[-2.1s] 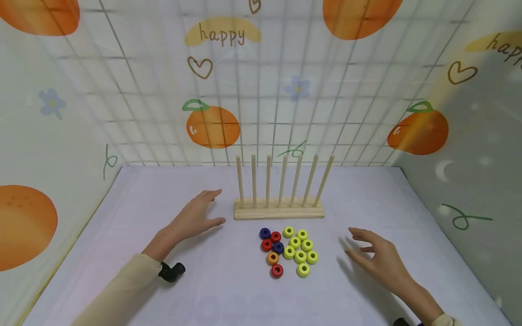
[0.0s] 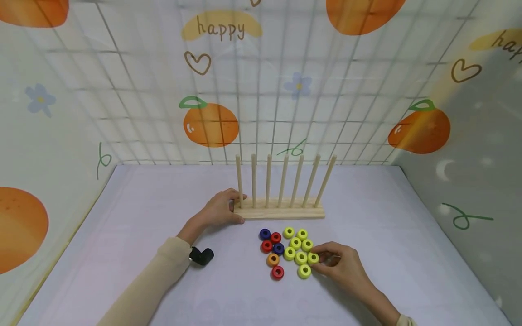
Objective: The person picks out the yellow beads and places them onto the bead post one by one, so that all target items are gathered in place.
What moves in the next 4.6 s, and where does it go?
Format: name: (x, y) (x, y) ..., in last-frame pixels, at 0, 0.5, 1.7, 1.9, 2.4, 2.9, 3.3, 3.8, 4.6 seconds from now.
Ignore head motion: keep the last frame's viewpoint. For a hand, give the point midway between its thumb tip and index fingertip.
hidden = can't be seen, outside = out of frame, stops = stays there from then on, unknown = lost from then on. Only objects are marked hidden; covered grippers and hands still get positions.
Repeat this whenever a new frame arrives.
yellow bead: (313, 259) (318, 255) (331, 224) (331, 221) (332, 207) (330, 195) (327, 183) (325, 170) (321, 155)
right hand: (309, 259) (314, 255) (327, 225) (327, 220) (328, 207) (325, 195) (323, 184) (322, 171) (318, 155)

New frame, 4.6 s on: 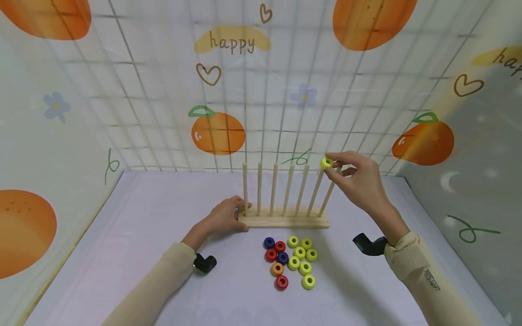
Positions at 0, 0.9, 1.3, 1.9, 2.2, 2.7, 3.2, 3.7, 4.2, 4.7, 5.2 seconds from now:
yellow bead: (326, 164) (308, 215) stops
right hand: (324, 164) (329, 168) (338, 186) (334, 223) (329, 234) (321, 249) (312, 257) (308, 256) (307, 257) (309, 258) (313, 256)

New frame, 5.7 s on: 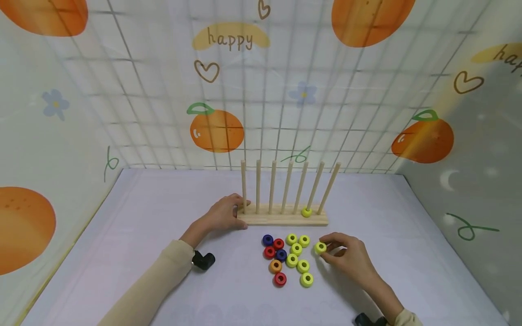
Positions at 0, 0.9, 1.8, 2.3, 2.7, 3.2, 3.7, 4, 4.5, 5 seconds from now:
yellow bead: (321, 248) (332, 230) (338, 207) (343, 190) (344, 181) (339, 168) (327, 162) (326, 161) (317, 185) (308, 209)
right hand: (319, 248) (330, 230) (335, 208) (341, 191) (342, 182) (336, 169) (325, 162) (325, 162) (323, 162) (327, 163)

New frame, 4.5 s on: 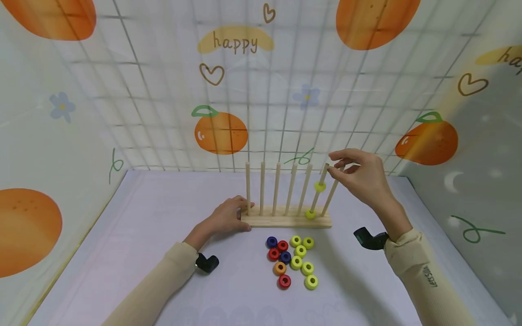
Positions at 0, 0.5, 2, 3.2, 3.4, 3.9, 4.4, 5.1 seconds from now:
yellow bead: (321, 187) (312, 211) stops
right hand: (327, 164) (331, 165) (327, 232) (308, 245) (305, 243) (304, 244) (304, 245) (308, 241)

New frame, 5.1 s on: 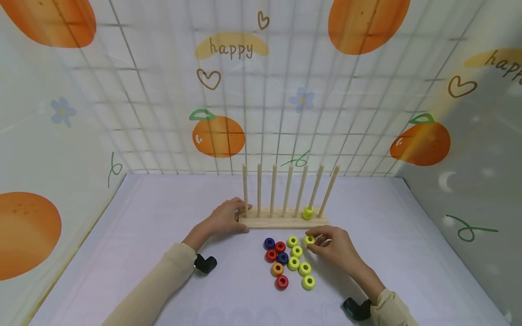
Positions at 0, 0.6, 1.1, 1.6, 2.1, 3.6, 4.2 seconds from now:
yellow bead: (310, 240) (322, 232) (338, 221) (342, 205) (340, 192) (323, 165) (310, 206)
right hand: (305, 241) (318, 233) (333, 221) (339, 205) (336, 192) (318, 166) (319, 166)

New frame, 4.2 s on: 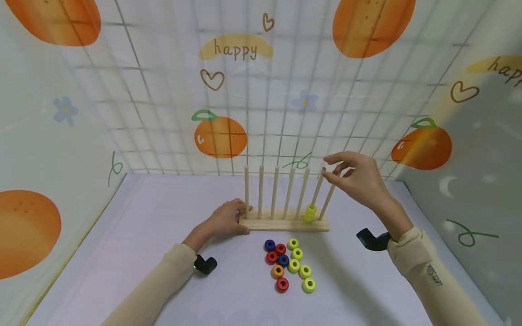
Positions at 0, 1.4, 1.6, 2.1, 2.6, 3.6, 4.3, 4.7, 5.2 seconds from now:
yellow bead: (308, 285) (308, 285) (308, 285) (308, 285) (309, 284) (308, 287) (319, 279) (331, 272) (345, 251)
right hand: (322, 168) (335, 257) (332, 263) (317, 273) (307, 278) (303, 285) (314, 278) (325, 272) (340, 250)

